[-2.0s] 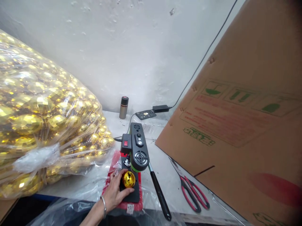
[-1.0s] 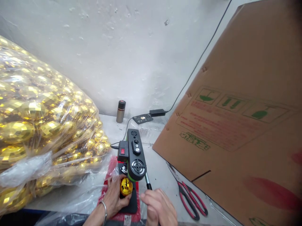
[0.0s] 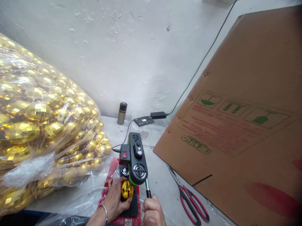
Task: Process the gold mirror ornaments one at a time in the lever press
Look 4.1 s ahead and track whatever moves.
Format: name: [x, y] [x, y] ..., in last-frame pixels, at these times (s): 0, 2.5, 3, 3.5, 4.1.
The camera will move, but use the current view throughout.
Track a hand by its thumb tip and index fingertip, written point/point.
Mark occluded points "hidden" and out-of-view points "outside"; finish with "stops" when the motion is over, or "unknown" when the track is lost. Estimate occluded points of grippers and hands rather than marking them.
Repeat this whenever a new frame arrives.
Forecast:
gold mirror ball ornament: hidden hidden [102, 171] [113, 193] [122, 186]
left hand: [127, 197]/[127, 182] [97, 159]/[98, 159] [105, 175]/[106, 163] [111, 190]/[112, 179] [125, 191]/[123, 177]

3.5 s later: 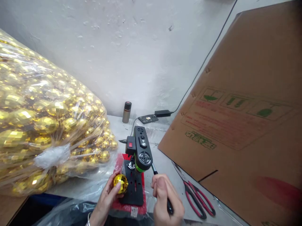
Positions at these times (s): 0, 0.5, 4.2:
black press lever handle: [159, 182] [160, 183] [149, 187]
gold mirror ball ornament: [120, 184] [129, 179] [133, 183]
left hand: [118, 180]/[119, 172] [131, 184]/[129, 171] [137, 188]/[134, 177]
right hand: [158, 181]/[153, 198] [157, 181]/[153, 196] [151, 201]/[142, 205]

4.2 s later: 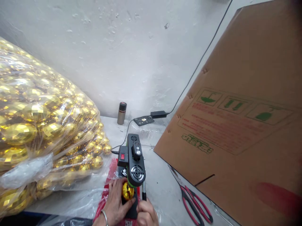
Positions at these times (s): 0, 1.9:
left hand: [131, 196]/[129, 183] [94, 179]/[99, 172]

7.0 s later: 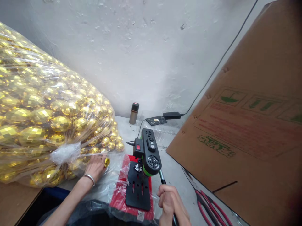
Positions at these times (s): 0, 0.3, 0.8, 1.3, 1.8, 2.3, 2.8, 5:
black press lever handle: [166, 188] [167, 190] [171, 187] [172, 189] [172, 190] [172, 188] [173, 188] hidden
gold mirror ball ornament: [105, 162] [106, 163] [111, 172] [132, 177] [136, 181] [135, 180] [134, 179] [140, 185]
left hand: [103, 166]/[107, 157] [107, 165]/[110, 157] [109, 166]/[112, 164] [133, 177]/[130, 170] [137, 187]/[134, 173] [136, 186]/[134, 172] [135, 184]/[134, 172] [141, 193]/[141, 177]
right hand: [167, 192]/[159, 208] [166, 192]/[160, 210] [169, 183]/[166, 202] [169, 186]/[165, 202] [168, 189]/[164, 204] [169, 186]/[165, 202] [170, 182]/[164, 198] unknown

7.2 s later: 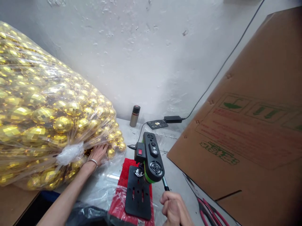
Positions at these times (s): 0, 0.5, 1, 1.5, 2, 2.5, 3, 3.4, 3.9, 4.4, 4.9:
black press lever handle: hidden hidden [171, 193] [175, 196] [175, 197] [174, 196] [169, 198] [166, 199] stops
gold mirror ball ornament: hidden [111, 156] [115, 173] [134, 187] [138, 188] [140, 191] stops
left hand: [105, 157]/[109, 147] [108, 160]/[116, 152] [114, 168]/[117, 166] [137, 192]/[132, 178] [139, 194]/[136, 178] [141, 199]/[139, 181] stops

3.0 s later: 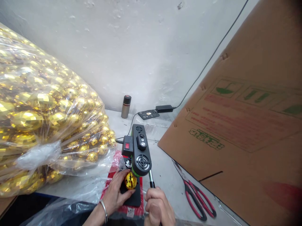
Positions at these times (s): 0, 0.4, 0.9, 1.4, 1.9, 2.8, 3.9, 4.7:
left hand: [131, 189]/[130, 171] [131, 189]/[130, 172] [131, 189]/[130, 171] [131, 188]/[130, 171] [130, 188]/[130, 171] [131, 187]/[130, 171] [105, 151]/[108, 146] [120, 179]/[118, 172]

